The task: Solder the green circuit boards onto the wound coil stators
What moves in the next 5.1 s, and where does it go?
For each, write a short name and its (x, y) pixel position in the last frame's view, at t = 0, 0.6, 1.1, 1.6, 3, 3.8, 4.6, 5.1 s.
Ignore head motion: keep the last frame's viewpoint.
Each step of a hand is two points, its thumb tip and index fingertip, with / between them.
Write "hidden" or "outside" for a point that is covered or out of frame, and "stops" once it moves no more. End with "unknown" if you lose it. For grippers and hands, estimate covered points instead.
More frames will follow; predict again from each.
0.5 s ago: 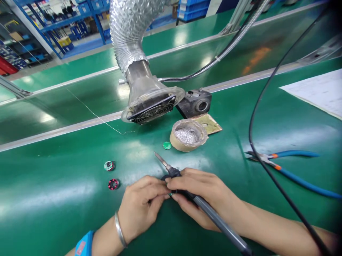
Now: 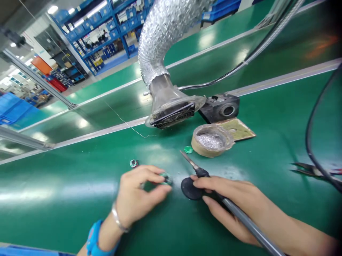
soldering iron: (224, 201) (217, 194) hidden hidden (258, 197) (258, 185) (240, 191) (218, 196)
stator with green circuit board attached: (166, 179) (140, 172) (126, 168) stops
red and black wound coil stator: (137, 179) (135, 182) (153, 183) (181, 184) (202, 203) (214, 191) (200, 194) hidden
black round holder disc: (192, 188) (187, 192) (189, 195) (190, 197) (190, 197) (195, 193) (195, 197) hidden
left hand: (164, 185)/(160, 182) (137, 188)/(140, 175) unknown
right hand: (208, 194)/(194, 185) (209, 194)/(201, 188) unknown

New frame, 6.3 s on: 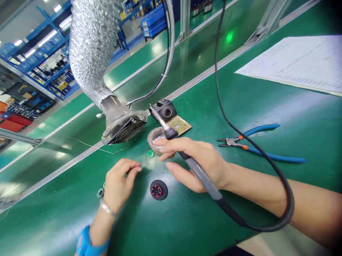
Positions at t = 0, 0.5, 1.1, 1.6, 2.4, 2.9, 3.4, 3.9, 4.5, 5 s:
soldering iron: (188, 160) (175, 175) (178, 185) (168, 186) (170, 193) (169, 193) (173, 197) (172, 203) (187, 211) (188, 212)
red and black wound coil stator: (157, 191) (157, 191) (155, 194) (152, 193) hidden hidden (150, 191) (150, 192) (154, 192) (154, 192)
round green circuit board: (151, 153) (147, 167) (164, 185) (160, 189) hidden hidden (157, 189) (156, 190) (160, 190) (160, 190)
black round holder disc: (159, 190) (159, 190) (156, 195) (152, 193) (147, 188) (147, 193) (145, 190) stops
left hand: (140, 167)/(143, 167) (143, 162)/(145, 172) (157, 203)/(157, 185) (160, 198)/(156, 189) (153, 201)/(158, 200) (152, 198)/(154, 197) stops
right hand: (174, 164)/(162, 155) (161, 172)/(151, 168) (164, 192)/(159, 182) (156, 201)/(151, 186) (161, 190)/(151, 193) (160, 188)/(148, 192) (164, 196)/(152, 200) (166, 197)/(150, 199) (180, 210)/(163, 207) (180, 210)/(161, 207)

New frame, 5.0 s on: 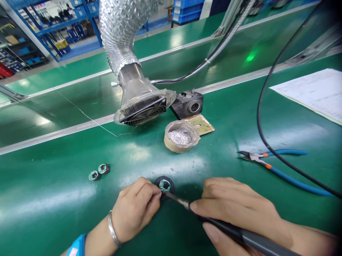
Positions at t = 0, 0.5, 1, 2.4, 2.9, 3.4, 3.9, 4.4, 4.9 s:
soldering iron: (230, 229) (237, 219) (232, 227) (187, 195) (189, 206) (195, 206) (231, 218) (229, 219) (239, 210)
left hand: (157, 194)/(160, 195) (157, 194)/(160, 196) (157, 194)/(161, 194) (158, 196)/(160, 197) (162, 197)/(156, 198) (159, 196)/(156, 199) (160, 196)/(157, 199) (159, 194)/(157, 199) (162, 199)/(157, 195)
right hand: (208, 220)/(189, 214) (217, 213)/(201, 202) (212, 223)/(197, 217) (172, 186)/(158, 186) (176, 196)/(161, 195) (182, 197)/(164, 192) (207, 212)/(191, 210) (210, 214)/(191, 212) (217, 205)/(202, 192)

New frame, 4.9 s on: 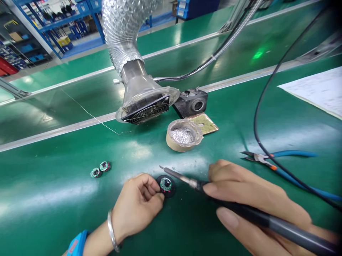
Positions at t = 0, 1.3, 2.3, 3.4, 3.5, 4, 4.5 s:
soldering iron: (243, 212) (193, 205) (227, 220) (194, 201) (195, 197) (192, 196) (194, 199)
round green circuit board: (166, 184) (163, 183) (168, 185) (169, 189) (172, 188) (167, 187) (165, 186)
left hand: (162, 198)/(158, 194) (161, 190)/(159, 195) (159, 191)/(159, 197) (160, 192)/(161, 191) (162, 193)/(164, 187) (160, 193)/(160, 185) (165, 196)/(162, 198)
right hand: (220, 205)/(204, 192) (179, 193)/(162, 194) (205, 214)/(188, 209) (176, 192)/(164, 186) (178, 194)/(166, 185) (171, 192)/(162, 184) (179, 196)/(165, 184)

